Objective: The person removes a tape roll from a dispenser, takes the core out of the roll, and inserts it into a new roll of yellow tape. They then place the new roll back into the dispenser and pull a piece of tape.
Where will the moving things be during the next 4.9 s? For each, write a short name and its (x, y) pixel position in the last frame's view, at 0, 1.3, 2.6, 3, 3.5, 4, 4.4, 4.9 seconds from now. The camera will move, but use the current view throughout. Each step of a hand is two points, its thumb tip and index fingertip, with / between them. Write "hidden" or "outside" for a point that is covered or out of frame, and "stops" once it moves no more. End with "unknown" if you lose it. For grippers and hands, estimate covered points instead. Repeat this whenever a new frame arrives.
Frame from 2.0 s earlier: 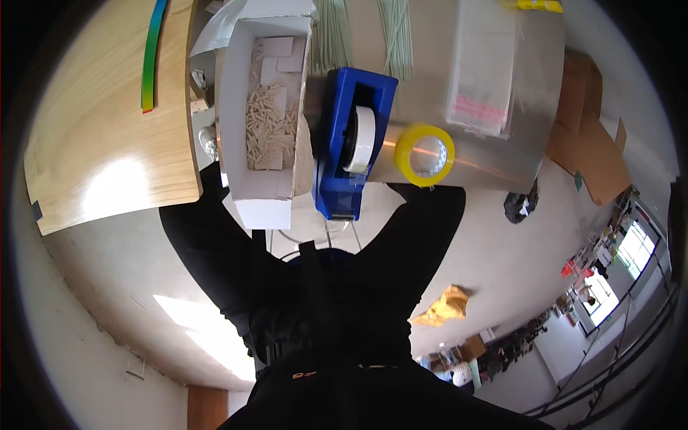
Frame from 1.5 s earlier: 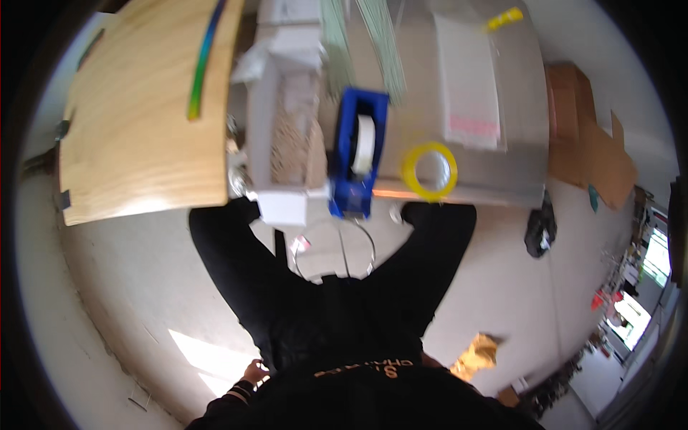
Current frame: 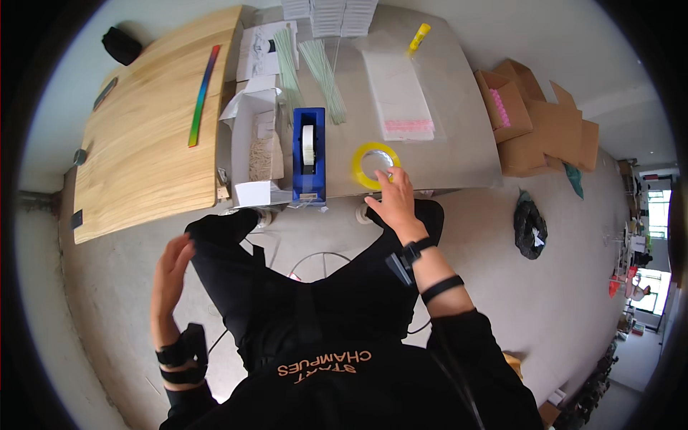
left hand: (189, 248)/(189, 237) (303, 209)/(299, 216) (304, 195)/(286, 177) (300, 195)/(290, 181) (305, 183)/(291, 145) (319, 182)/(291, 148) (316, 172)/(290, 149) (310, 140)/(292, 136)
right hand: (374, 196)/(380, 172) (320, 178)/(319, 160) (304, 142)/(318, 143) (308, 132)/(318, 142) (317, 168)/(322, 128) (317, 167)/(311, 126) (318, 165)/(313, 123) (301, 175)/(326, 141)

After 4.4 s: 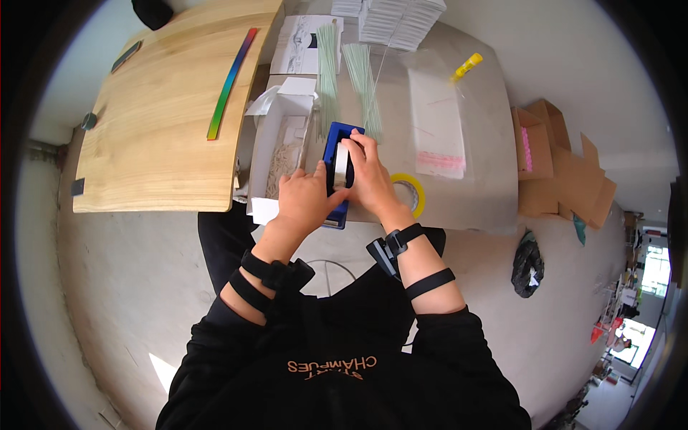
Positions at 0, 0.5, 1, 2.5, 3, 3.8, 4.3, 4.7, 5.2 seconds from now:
black spoked plastic core: hidden hidden (335, 161) hidden hidden (330, 161) (332, 165) (335, 162) (350, 166)
left hand: (344, 196)/(320, 164) (342, 159)/(323, 149) (335, 157)/(315, 155) (326, 183)/(347, 144) (326, 186)/(346, 144) (324, 184)/(343, 133) (331, 183)/(341, 135) (332, 184)/(339, 135) (320, 184)/(333, 137)
right hand: (345, 186)/(349, 142) (325, 191)/(357, 160) (324, 191)/(354, 161) (323, 192)/(355, 160) (325, 192)/(355, 159) (322, 187)/(349, 163) (345, 196)/(352, 170) (336, 188)/(347, 134) (341, 189)/(344, 143)

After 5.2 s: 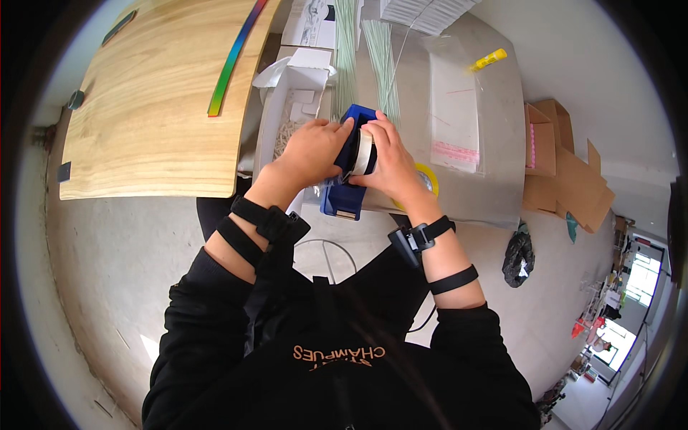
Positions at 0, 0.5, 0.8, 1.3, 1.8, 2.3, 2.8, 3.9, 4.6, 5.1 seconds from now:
black spoked plastic core: (369, 154) (362, 158) (365, 158) (364, 157) (348, 149) (359, 157) hidden (348, 148) stops
left hand: (334, 170)/(352, 120) (336, 172)/(353, 120) (335, 170)/(354, 118) (336, 173)/(351, 118) (335, 173)/(349, 118) (331, 174)/(347, 116) (333, 149)/(368, 110) (340, 153)/(367, 111) (329, 165)/(365, 107) (330, 164)/(365, 113)
right hand: (357, 177)/(365, 129) (351, 178)/(365, 132) (350, 175)/(365, 129) (350, 175)/(364, 128) (349, 171)/(365, 124) (348, 177)/(360, 130) (358, 177)/(383, 117) (343, 176)/(382, 128) (351, 171)/(362, 124) (352, 168)/(364, 119)

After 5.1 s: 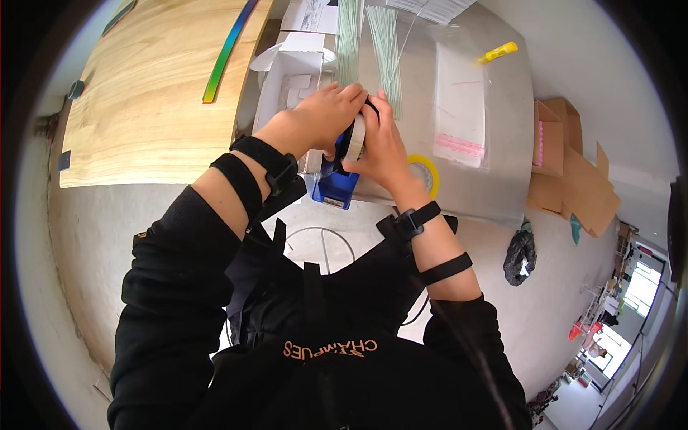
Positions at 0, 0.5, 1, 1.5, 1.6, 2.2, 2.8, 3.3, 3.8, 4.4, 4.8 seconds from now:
nearly empty white tape roll: (356, 138) (360, 132) (380, 147) (369, 171) (349, 196) (405, 237) (398, 244) (371, 210) (369, 206) (365, 201) (378, 211)
black spoked plastic core: (347, 137) (354, 131) (376, 143) (364, 166) (342, 192) (406, 229) (403, 233) (370, 213) (369, 210) (364, 203) (371, 215)
left hand: (326, 153)/(363, 100) (326, 151)/(365, 98) (338, 134)/(363, 93) (305, 179)/(338, 139) (296, 169)/(331, 137) (299, 197)/(317, 165) (358, 247)/(376, 227) (347, 212)/(343, 203) (348, 206)/(336, 206) (348, 199)/(336, 202) (356, 220)/(350, 186)
right hand: (349, 157)/(361, 106) (349, 155)/(368, 107) (357, 172)/(398, 118) (343, 193)/(389, 145) (325, 221)/(365, 166) (433, 260)/(408, 191) (432, 267)/(404, 203) (374, 229)/(387, 213) (371, 223)/(394, 213) (371, 216)/(395, 205) (376, 230)/(392, 207)

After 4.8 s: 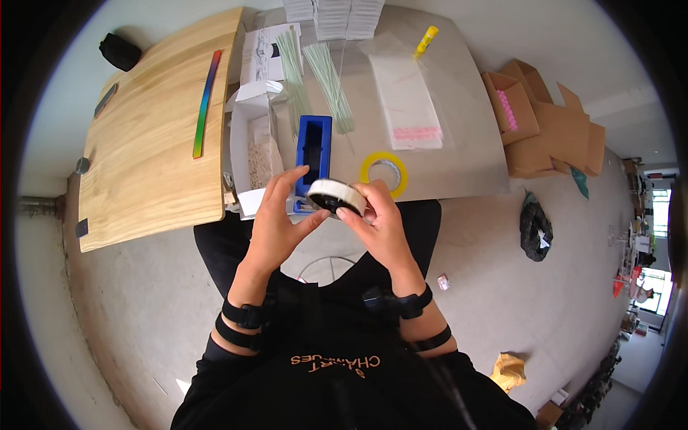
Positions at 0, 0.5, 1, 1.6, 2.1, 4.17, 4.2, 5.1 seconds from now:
nearly empty white tape roll: (337, 197) (340, 196) (332, 202) (330, 206) (329, 208) (333, 201) (334, 201) (316, 215)
left hand: (320, 209)/(308, 183) (316, 207)/(307, 183) (324, 215)/(299, 190) (319, 211)/(302, 191) (309, 201)/(306, 196) (313, 198)/(305, 193) (313, 198)/(306, 193) (299, 196)/(288, 194)
right hand: (341, 213)/(348, 190) (344, 210)/(357, 184) (335, 216)/(349, 181) (337, 215)/(346, 183) (346, 203)/(331, 192) (355, 195)/(358, 180) (355, 195)/(358, 181) (341, 201)/(328, 197)

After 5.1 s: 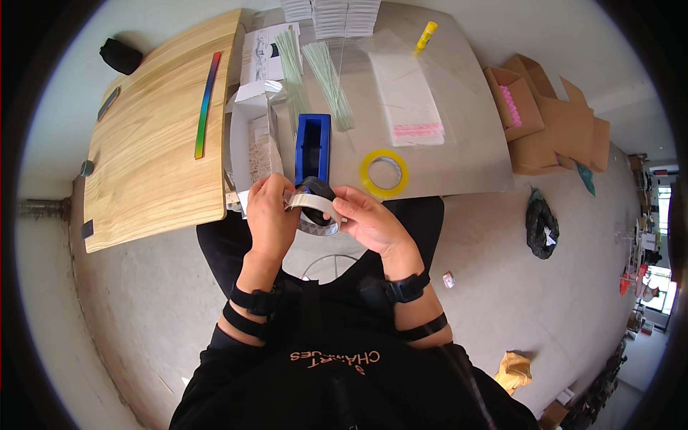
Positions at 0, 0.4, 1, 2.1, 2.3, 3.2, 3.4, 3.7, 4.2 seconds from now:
nearly empty white tape roll: (315, 212) (236, 242) (192, 290) (251, 344) (256, 345) hidden hidden hidden hidden
black spoked plastic core: (318, 198) (348, 177) (359, 189) (397, 192) (414, 184) (302, 203) (270, 247) (288, 251) (287, 240)
left hand: (298, 194)/(286, 191) (222, 228)/(222, 230) (182, 296)/(185, 290) (253, 349)/(253, 352) (256, 351)/(258, 354) (199, 272)/(198, 249) (259, 288)/(227, 228) (304, 270)/(284, 219) (286, 247)/(289, 212)
right hand: (340, 198)/(327, 194) (375, 177)/(364, 174) (382, 189)/(371, 186) (420, 189)/(409, 185) (433, 181)/(422, 176) (328, 193)/(312, 193) (294, 230)/(281, 230) (329, 229)/(324, 218) (372, 192)/(380, 180)

